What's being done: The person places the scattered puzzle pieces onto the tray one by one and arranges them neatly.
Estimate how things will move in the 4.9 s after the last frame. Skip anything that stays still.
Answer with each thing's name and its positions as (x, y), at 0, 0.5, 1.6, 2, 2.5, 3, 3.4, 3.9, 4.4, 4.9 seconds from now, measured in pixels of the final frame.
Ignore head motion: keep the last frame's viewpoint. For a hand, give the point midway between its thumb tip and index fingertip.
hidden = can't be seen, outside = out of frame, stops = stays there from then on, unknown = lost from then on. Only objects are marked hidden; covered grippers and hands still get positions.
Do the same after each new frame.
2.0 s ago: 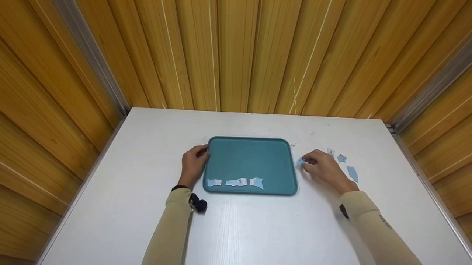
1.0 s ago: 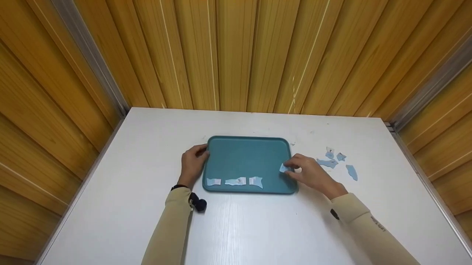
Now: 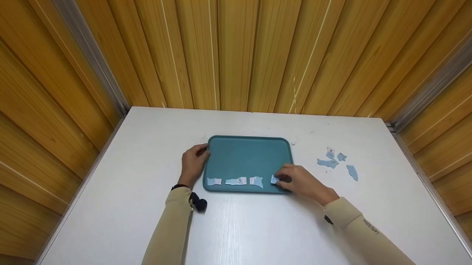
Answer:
right hand: (278, 184) (276, 186) (276, 188) (279, 184) (291, 178) (308, 169) (318, 166) (328, 167) (333, 167) (336, 168)

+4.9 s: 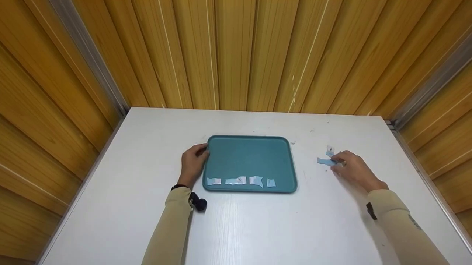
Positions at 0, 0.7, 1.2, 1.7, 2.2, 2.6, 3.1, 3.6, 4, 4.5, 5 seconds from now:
long jagged blue paper piece: (327, 162) (324, 164) (323, 165) (320, 164) (307, 160) (295, 160) (277, 162) (261, 163) (252, 164) (240, 166) (229, 167)
right hand: (336, 166) (334, 167) (334, 168) (331, 167) (319, 163) (305, 163) (287, 165) (270, 166) (261, 167) (248, 168) (237, 170)

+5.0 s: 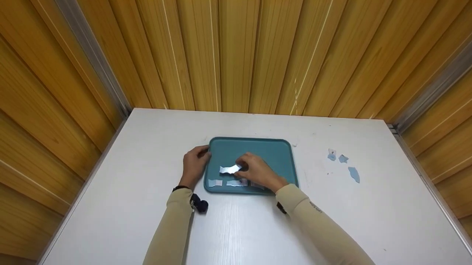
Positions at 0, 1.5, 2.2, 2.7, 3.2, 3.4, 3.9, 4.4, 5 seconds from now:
long jagged blue paper piece: (230, 169) (219, 174) stops
right hand: (239, 172) (228, 176) (238, 171) (257, 169) (285, 161) (296, 160) (320, 155) (334, 152) (337, 157)

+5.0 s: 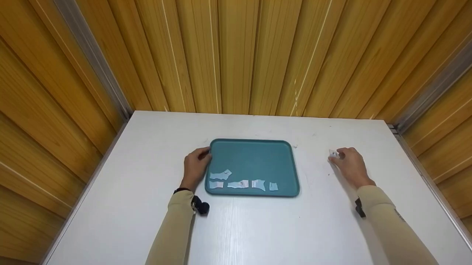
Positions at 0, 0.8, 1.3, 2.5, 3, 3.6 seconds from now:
blue and white marked paper piece: (333, 154) (333, 154) (331, 153) (327, 155) (321, 150) (306, 150)
right hand: (338, 157) (336, 159) (335, 158) (334, 160) (328, 154) (313, 154)

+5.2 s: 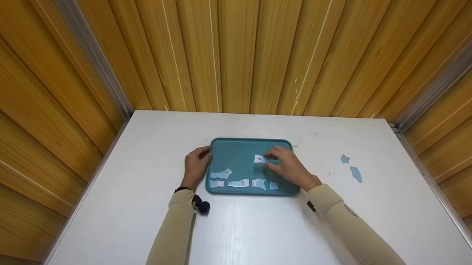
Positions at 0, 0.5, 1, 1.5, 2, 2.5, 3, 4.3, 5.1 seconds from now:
blue and white marked paper piece: (261, 159) (253, 161) (249, 166) (245, 171) stops
right hand: (269, 163) (260, 166) (255, 170) (251, 174) (248, 175) (247, 175) (247, 175) (280, 161) (303, 159)

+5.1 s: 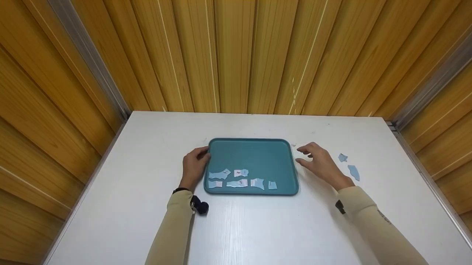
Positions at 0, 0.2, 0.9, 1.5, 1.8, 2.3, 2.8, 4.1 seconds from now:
oblong blue paper piece: (353, 172) (353, 172) (353, 172) (353, 172) (353, 172) (354, 171) (354, 171) (344, 165)
right hand: (301, 158) (308, 157) (333, 161) (348, 167) (353, 171) (361, 176) (362, 177) (352, 170)

